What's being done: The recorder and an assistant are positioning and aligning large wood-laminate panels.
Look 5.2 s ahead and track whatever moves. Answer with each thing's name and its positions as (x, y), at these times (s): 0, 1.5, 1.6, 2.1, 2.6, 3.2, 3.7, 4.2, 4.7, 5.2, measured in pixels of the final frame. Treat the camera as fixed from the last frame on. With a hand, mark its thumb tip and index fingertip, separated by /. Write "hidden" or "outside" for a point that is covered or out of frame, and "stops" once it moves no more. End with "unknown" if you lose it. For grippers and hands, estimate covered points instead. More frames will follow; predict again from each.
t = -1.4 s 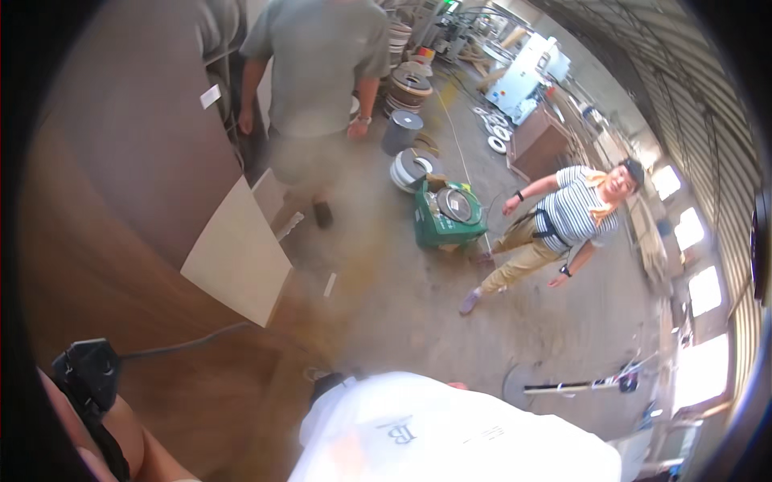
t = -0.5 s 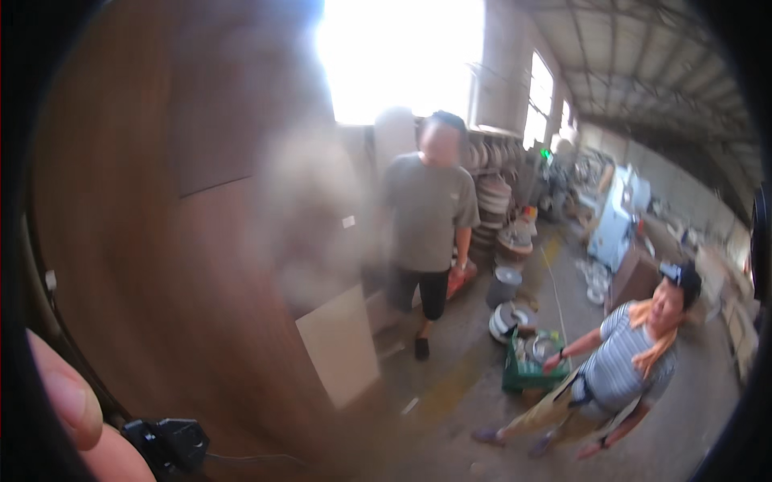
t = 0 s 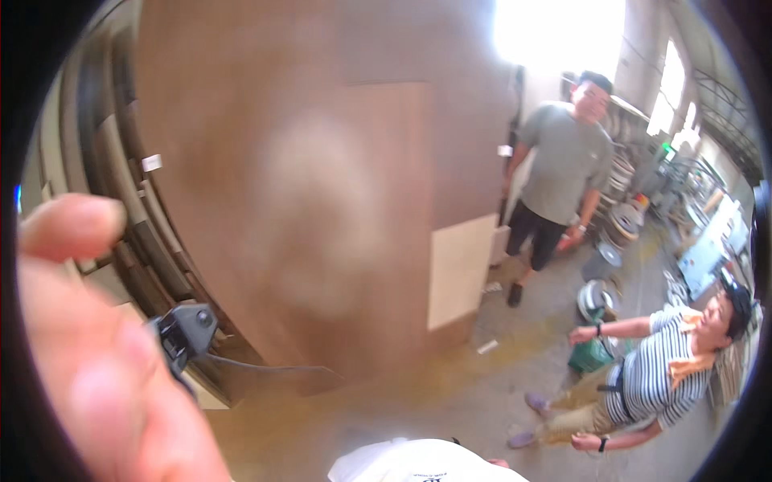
large notched wood-grain laminate panel: (283, 193) (299, 173) (319, 167) (312, 165) (306, 163) (293, 156) (294, 158) (273, 179) (274, 195) (329, 220)
right hand: (478, 405)/(480, 405) (448, 472)/(449, 473) (450, 467)/(448, 468) (451, 440)/(451, 442) (443, 419)/(443, 420) (439, 215)/(455, 190) (462, 222)/(490, 190) (496, 217)/(543, 171) (518, 238)/(565, 191) (554, 297)/(602, 246)

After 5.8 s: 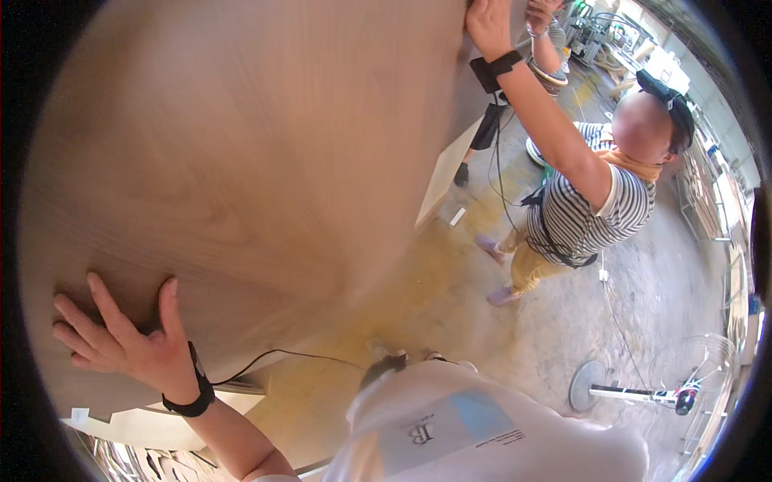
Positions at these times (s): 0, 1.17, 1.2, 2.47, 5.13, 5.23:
large notched wood-grain laminate panel: (241, 175) (185, 136) (185, 140) (192, 230) hidden (243, 191)
left hand: (167, 272)/(92, 261) (172, 278)/(108, 265) (175, 279)/(112, 266) unknown
right hand: (514, 409)/(513, 397) (514, 39)/(514, 21) (489, 27)/(491, 7) (369, 74)/outside (500, 182)/(494, 173) (489, 107)/(482, 91)

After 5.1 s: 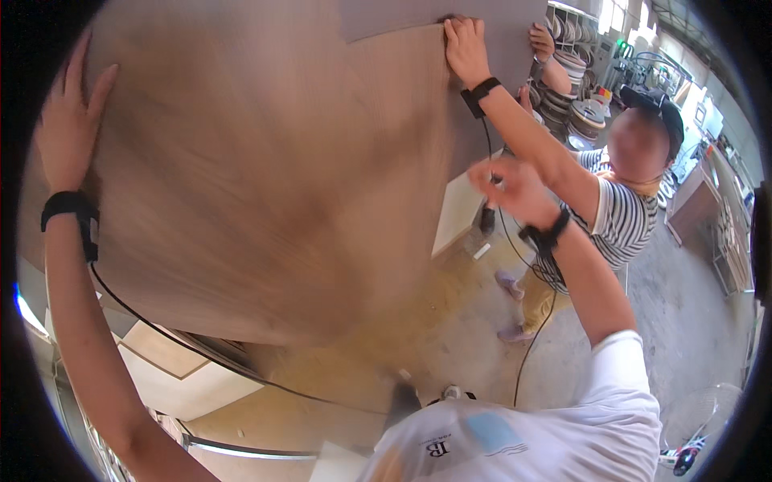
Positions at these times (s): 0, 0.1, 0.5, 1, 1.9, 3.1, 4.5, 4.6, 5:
large notched wood-grain laminate panel: hidden (257, 159) (214, 153) (236, 139) (248, 131) (250, 128) (243, 155) (238, 175) (234, 220)
right hand: (478, 186)/(474, 178) (459, 116)/(455, 104) (374, 55)/(379, 29) (371, 56)/(381, 26) (365, 53)/(378, 26) (378, 56)/(377, 26) (372, 61)/(376, 29) (371, 58)/(386, 23) (375, 54)/(400, 13)

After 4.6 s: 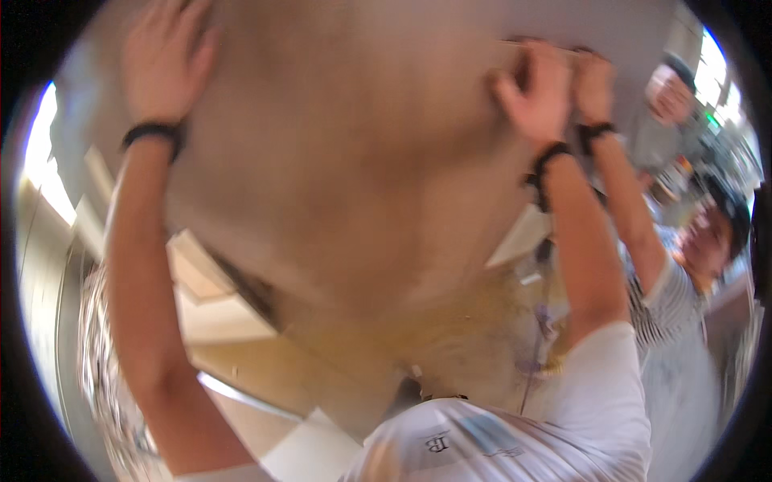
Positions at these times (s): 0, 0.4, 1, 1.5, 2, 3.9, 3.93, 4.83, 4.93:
large notched wood-grain laminate panel: (350, 139) (326, 179) (384, 161) (442, 180) (421, 192) (380, 117) (376, 121) (371, 137) (363, 136)
left hand: (205, 24)/outside (233, 122)/(219, 86) (298, 229)/(279, 220) (300, 236)/(286, 225) (298, 242)/(285, 231) (193, 12)/outside (194, 11)/outside (207, 11)/outside unknown
right hand: (505, 71)/(527, 42) (508, 67)/(540, 36) (589, 52)/(601, 44) (607, 48)/(619, 49) (604, 59)/(621, 56) (492, 77)/(532, 40) (496, 74)/(533, 39) (516, 66)/(537, 41) (517, 65)/(538, 42)

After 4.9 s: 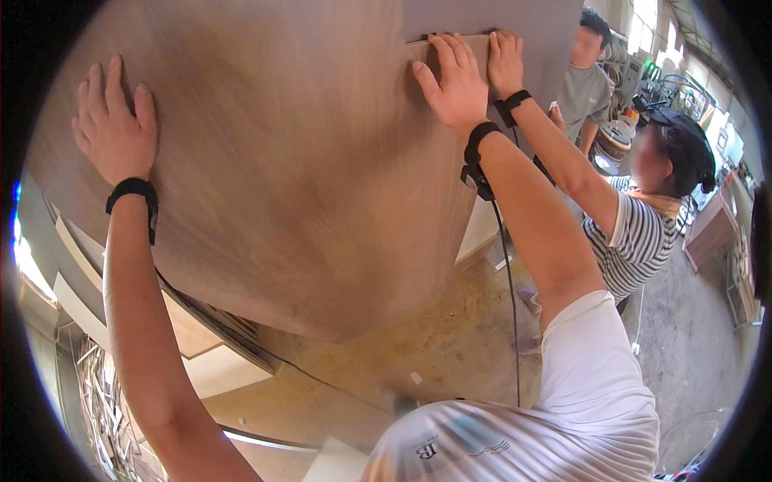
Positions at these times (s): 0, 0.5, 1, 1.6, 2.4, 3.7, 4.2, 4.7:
large notched wood-grain laminate panel: (292, 163) (272, 154) (255, 124) (279, 123) (278, 118) (291, 130) (291, 137) (279, 166)
right hand: (416, 62)/(433, 35) (392, 91)/(434, 36) (394, 88)/(435, 35) (396, 90)/(438, 35) (397, 89)/(435, 35) (395, 98)/(435, 40) (396, 98)/(435, 41) (431, 65)/(454, 42)

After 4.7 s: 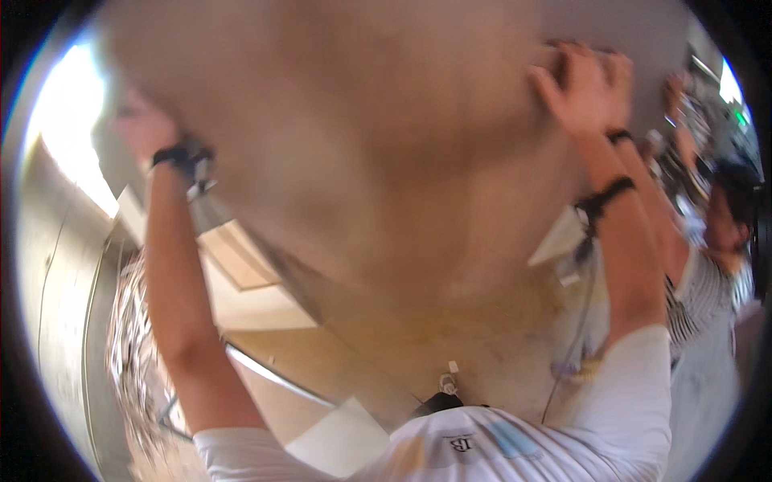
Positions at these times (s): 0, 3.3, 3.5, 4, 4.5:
large notched wood-grain laminate panel: (362, 139) (389, 125) (409, 127) (381, 128) (400, 127)
left hand: (125, 84)/(121, 101) (129, 114)/(122, 125) unknown
right hand: (535, 65)/(560, 45) (513, 66)/(531, 42) (513, 63)/(531, 38) (518, 65)/(533, 41) (522, 68)/(536, 43)

